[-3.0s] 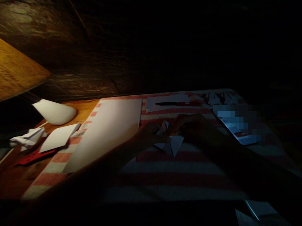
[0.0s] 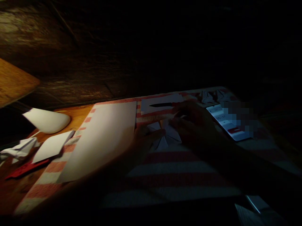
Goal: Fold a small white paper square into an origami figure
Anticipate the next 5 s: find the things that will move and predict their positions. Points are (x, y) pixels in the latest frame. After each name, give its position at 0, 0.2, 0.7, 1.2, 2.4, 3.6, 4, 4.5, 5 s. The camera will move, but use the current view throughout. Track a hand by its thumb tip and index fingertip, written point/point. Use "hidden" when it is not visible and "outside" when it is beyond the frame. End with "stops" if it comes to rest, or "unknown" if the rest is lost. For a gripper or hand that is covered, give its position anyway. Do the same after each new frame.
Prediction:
right hand: (173, 121)/(174, 115) (174, 127)/(169, 122) (173, 121)/(173, 125) (175, 126)/(166, 126) (168, 124)/(170, 126) (164, 131)/(173, 133) (162, 130)/(171, 132) (162, 129)/(172, 130) (162, 127)/(172, 133)

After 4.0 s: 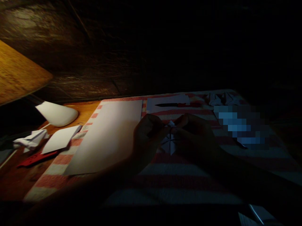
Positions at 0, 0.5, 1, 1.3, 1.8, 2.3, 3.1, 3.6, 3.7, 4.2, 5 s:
left hand: (169, 129)/(162, 127) (170, 128)/(165, 126) (168, 127)/(167, 129) (169, 130)/(170, 126) (169, 129)/(170, 130) (168, 131)/(166, 132) (168, 131)/(163, 133) (171, 129)/(169, 127) (172, 129)/(168, 128) (171, 129)/(169, 130) (170, 131)/(168, 131)

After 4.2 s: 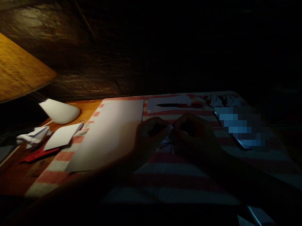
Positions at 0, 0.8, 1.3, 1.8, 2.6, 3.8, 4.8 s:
left hand: (172, 129)/(170, 129) (171, 130)/(169, 130) (166, 125)/(163, 127) (168, 126)/(165, 127) (175, 127)/(167, 133) (171, 128)/(164, 137) (170, 127)/(160, 133)
right hand: (172, 131)/(177, 130) (171, 132)/(175, 131) (164, 136)/(167, 139) (164, 138)/(171, 139) (163, 139)/(169, 140) (167, 133)/(177, 142) (163, 138)/(164, 136)

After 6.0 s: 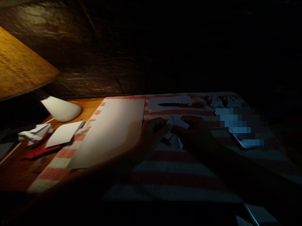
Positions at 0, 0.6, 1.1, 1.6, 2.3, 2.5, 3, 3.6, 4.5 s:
small white folded origami paper: (175, 132) (174, 131) (173, 133) (170, 130) (172, 131) (174, 134) (175, 137) (173, 142) (170, 145)
left hand: (173, 126)/(168, 131) (168, 122)/(167, 129) (170, 125)/(162, 132) (176, 133)/(171, 128) (175, 135)/(170, 136) (178, 137)/(173, 140) (170, 138)/(169, 141) (173, 138)/(167, 147) (175, 141)/(166, 151)
right hand: (170, 128)/(175, 130) (171, 127)/(172, 128) (170, 129)/(171, 130) (175, 121)/(176, 128) (170, 135)/(176, 134) (174, 136)/(179, 138) (173, 142)/(174, 138) (177, 146)/(175, 146) (180, 148)/(183, 155)

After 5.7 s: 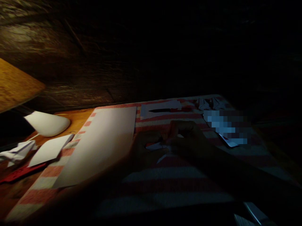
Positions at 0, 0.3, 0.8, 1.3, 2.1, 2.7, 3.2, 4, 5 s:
small white folded origami paper: (161, 148) (159, 141) (158, 139) (159, 139) (163, 136) (165, 135) (168, 127) (168, 126) (165, 130)
left hand: (169, 150)/(163, 151) (165, 142)/(163, 136) (165, 139)/(163, 134) (164, 138)/(164, 128) (166, 139)/(163, 134) (166, 139)/(164, 137) (162, 132)/(151, 140) (160, 131)/(149, 138) (161, 131)/(159, 132)
right hand: (163, 143)/(174, 144) (161, 137)/(164, 137) (163, 137)/(169, 137) (164, 136)/(172, 138) (166, 130)/(169, 128) (162, 135)/(163, 133) (167, 127)/(167, 127) (167, 128)/(167, 127) (163, 133)/(165, 133)

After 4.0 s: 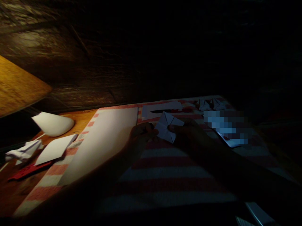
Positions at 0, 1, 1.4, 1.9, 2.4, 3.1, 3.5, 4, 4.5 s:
small white folded origami paper: (168, 127) (165, 130) (164, 131) (161, 133) (163, 139) (163, 142) (163, 142) (163, 141) (162, 145)
left hand: (161, 131)/(150, 138) (162, 132)/(159, 133) (161, 132)/(157, 133) (164, 134)/(161, 133) (166, 140)/(166, 126) (166, 143)/(166, 134) (165, 141)/(166, 130) (166, 139)/(166, 126) (166, 143)/(166, 134)
right hand: (167, 128)/(167, 127) (163, 134)/(165, 134) (165, 129)/(165, 132) (162, 134)/(163, 137) (167, 126)/(169, 120) (165, 131)/(166, 128) (165, 130)/(165, 127) (168, 129)/(168, 127) (171, 136)/(167, 132)

